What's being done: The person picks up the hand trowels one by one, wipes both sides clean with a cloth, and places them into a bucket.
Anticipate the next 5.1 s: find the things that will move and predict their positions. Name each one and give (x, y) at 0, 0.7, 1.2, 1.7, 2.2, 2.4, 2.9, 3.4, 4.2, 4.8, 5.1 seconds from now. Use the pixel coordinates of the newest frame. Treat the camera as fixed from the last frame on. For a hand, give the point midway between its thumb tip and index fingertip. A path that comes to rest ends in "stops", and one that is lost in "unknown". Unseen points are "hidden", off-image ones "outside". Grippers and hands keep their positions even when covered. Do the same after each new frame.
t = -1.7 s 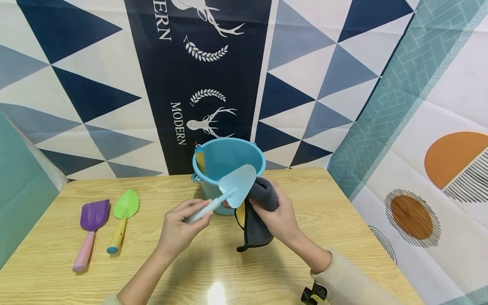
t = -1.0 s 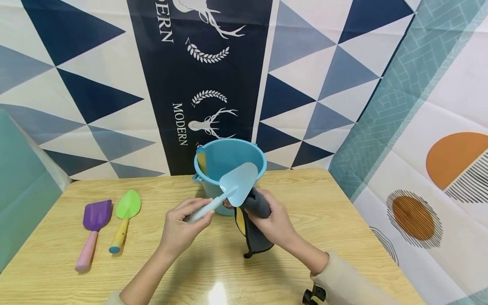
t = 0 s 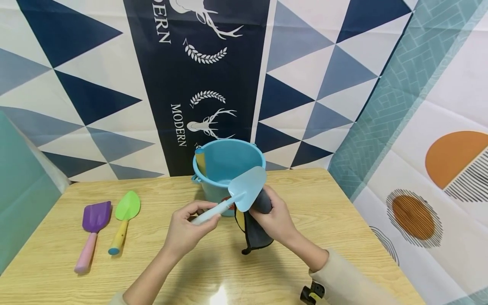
light blue trowel: (232, 200) (232, 197) (233, 196) (229, 194) (229, 196) (228, 196) (219, 189) (208, 182) (204, 175) (204, 168) (205, 167)
dark gray and yellow cloth: (254, 220) (263, 207) (260, 211) (255, 214) (261, 207) (261, 207) (264, 203) (269, 207) (271, 208) (271, 212) (270, 212)
left hand: (225, 213) (222, 213) (223, 212) (220, 209) (215, 213) (215, 211) (206, 203) (196, 194) (193, 184) (194, 176) (196, 173)
right hand: (259, 195) (271, 183) (266, 186) (261, 188) (269, 183) (270, 183) (274, 181) (277, 186) (275, 192) (272, 196) (272, 196)

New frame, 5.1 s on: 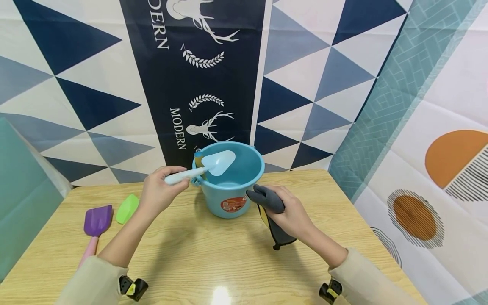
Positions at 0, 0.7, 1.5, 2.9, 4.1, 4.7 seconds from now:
left hand: (194, 176) (197, 174) (201, 169) (207, 163) stops

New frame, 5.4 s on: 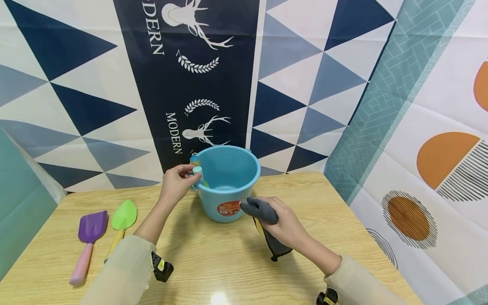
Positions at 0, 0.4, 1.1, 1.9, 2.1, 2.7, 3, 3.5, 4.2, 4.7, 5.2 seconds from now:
left hand: (205, 171) (203, 171) (187, 177) (166, 195) (158, 202) (141, 219) (135, 225) (130, 232) (127, 237) stops

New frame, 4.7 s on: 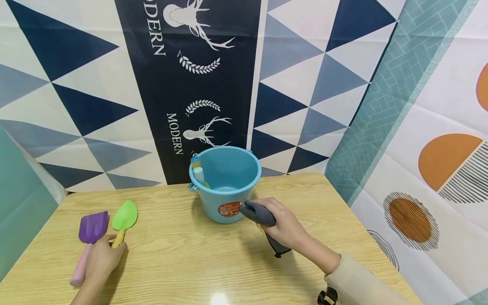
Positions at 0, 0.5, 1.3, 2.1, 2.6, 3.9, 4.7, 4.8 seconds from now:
green trowel with yellow handle: (122, 230) (121, 231) (121, 231) (127, 229) (136, 229) (159, 236) (171, 239) (173, 239)
left hand: (126, 240) (124, 239) (122, 238) (130, 236) (137, 237) (158, 244) (170, 246) (172, 246)

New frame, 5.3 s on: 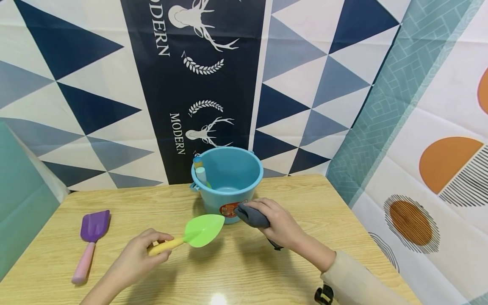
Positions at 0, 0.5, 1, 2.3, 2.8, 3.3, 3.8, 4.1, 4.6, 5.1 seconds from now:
dark gray and yellow cloth: (258, 221) (256, 221) (253, 220) (245, 225) (244, 226) (245, 227) (247, 224) (252, 221) (248, 220) (247, 221)
green trowel with yellow handle: (184, 240) (191, 239) (199, 240) (211, 238) (213, 236) (215, 235) (213, 233) (210, 231) (213, 234) (215, 233)
left hand: (180, 246) (187, 245) (195, 245) (207, 243) (209, 242) (211, 241) (209, 240) (206, 238) (209, 240) (211, 239)
right hand: (256, 215) (253, 215) (250, 214) (241, 224) (237, 228) (236, 229) (239, 228) (245, 222) (238, 219) (236, 220)

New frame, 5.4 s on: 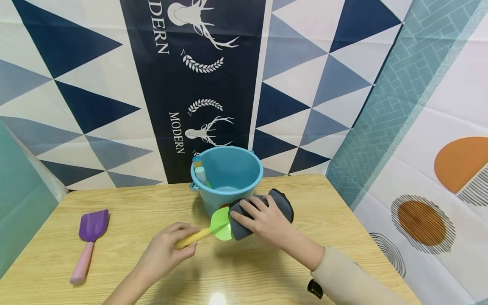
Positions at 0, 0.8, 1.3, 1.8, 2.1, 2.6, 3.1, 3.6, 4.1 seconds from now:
dark gray and yellow cloth: (255, 215) (246, 225) (254, 221) (256, 217) (247, 227) (253, 222) (256, 216) (248, 223) (255, 217)
right hand: (245, 214) (234, 227) (244, 224) (245, 217) (234, 231) (242, 224) (245, 216) (236, 224) (245, 217)

